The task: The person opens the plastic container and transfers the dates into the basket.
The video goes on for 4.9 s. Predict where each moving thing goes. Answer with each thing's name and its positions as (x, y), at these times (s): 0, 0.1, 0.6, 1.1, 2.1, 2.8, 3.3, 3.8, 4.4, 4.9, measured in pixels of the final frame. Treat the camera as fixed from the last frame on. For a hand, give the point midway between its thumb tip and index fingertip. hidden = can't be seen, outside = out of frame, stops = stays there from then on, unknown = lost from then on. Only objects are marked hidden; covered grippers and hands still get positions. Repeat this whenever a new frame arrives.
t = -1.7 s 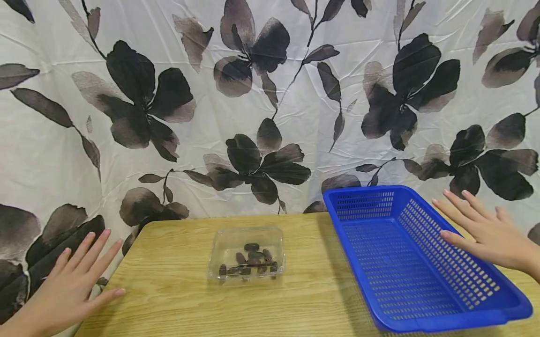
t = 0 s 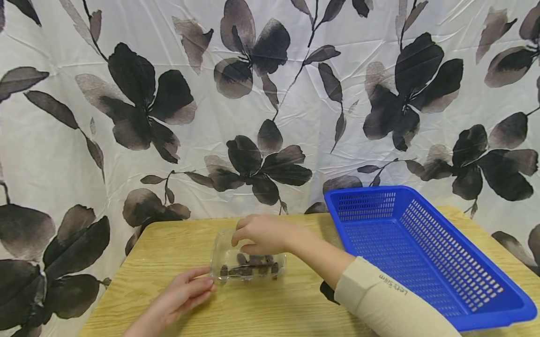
left hand: (205, 274) (205, 274) (207, 274) (205, 275) (205, 274) (206, 273) (204, 273) (224, 284) (261, 277) (262, 274)
right hand: (231, 248) (226, 256) (209, 273) (203, 278) (206, 272) (205, 275) (213, 268) (256, 269) (260, 271) (261, 268)

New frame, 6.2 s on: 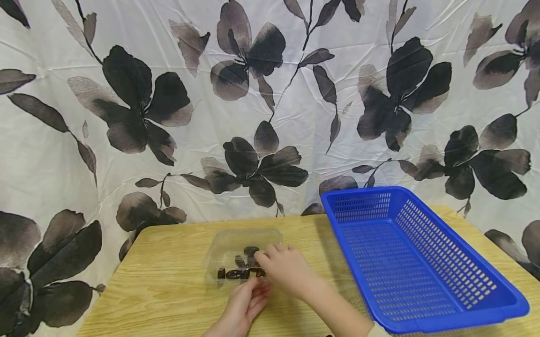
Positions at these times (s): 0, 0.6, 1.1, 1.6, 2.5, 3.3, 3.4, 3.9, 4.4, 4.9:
clear plastic clamshell container: (243, 256) (243, 254) (243, 247) (243, 243) stops
dark brown date: (264, 259) (264, 259) (264, 259) (264, 259) hidden hidden (251, 258) (245, 238) (259, 220) (284, 212)
left hand: (257, 277) (201, 265) stops
right hand: (255, 261) (249, 231) (258, 205) (264, 201) unknown

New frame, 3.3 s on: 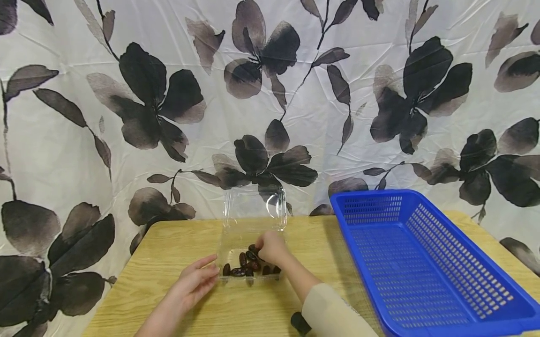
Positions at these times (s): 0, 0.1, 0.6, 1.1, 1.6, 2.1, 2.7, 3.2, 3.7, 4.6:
dark brown date: hidden (260, 257) (254, 237) (269, 219) (295, 213) (313, 208) (343, 209) (362, 223) (367, 239) (369, 251)
right hand: (253, 250) (251, 249) (247, 232) (261, 214) (286, 206) (304, 202) (330, 204) (348, 219) (356, 235) (350, 208)

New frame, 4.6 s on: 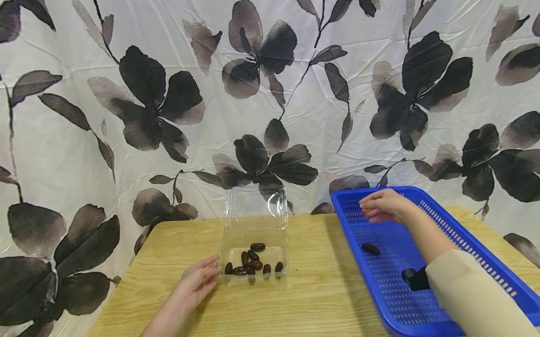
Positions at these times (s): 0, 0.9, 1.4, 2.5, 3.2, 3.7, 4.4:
dark brown date: (253, 256) (253, 256) (253, 256) (252, 254) (251, 252) (251, 246) (255, 229)
right hand: (350, 205) (295, 202) (265, 227) (243, 251) (242, 250) (241, 242) (245, 224)

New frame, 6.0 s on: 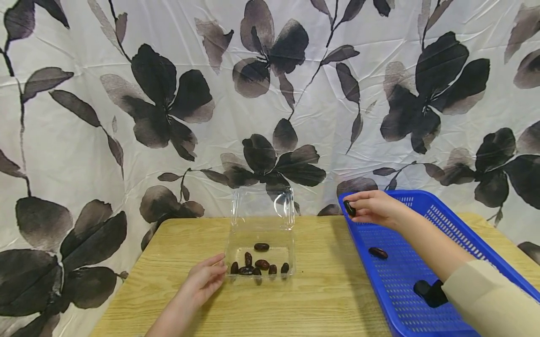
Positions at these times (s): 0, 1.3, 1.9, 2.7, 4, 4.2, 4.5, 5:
dark brown date: (349, 209) (392, 248) (389, 257) stops
right hand: (336, 203) (381, 243) (382, 250) (355, 208) (288, 215) (278, 227) (265, 241) (258, 252)

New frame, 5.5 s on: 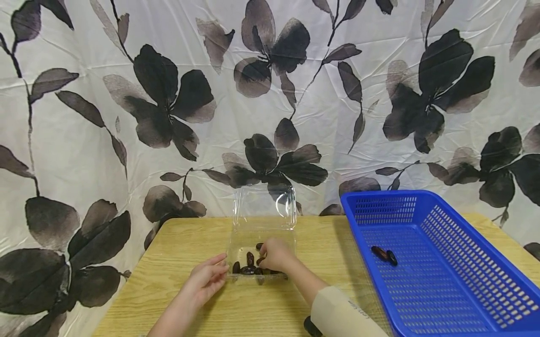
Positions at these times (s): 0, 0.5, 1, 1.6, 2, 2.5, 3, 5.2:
reddish brown date: (262, 262) (260, 261) (259, 253) (260, 248) (259, 240) (268, 232) (292, 218) (401, 259)
right hand: (253, 261) (252, 260) (251, 253) (252, 244) (251, 238) (259, 229) (283, 215) unknown

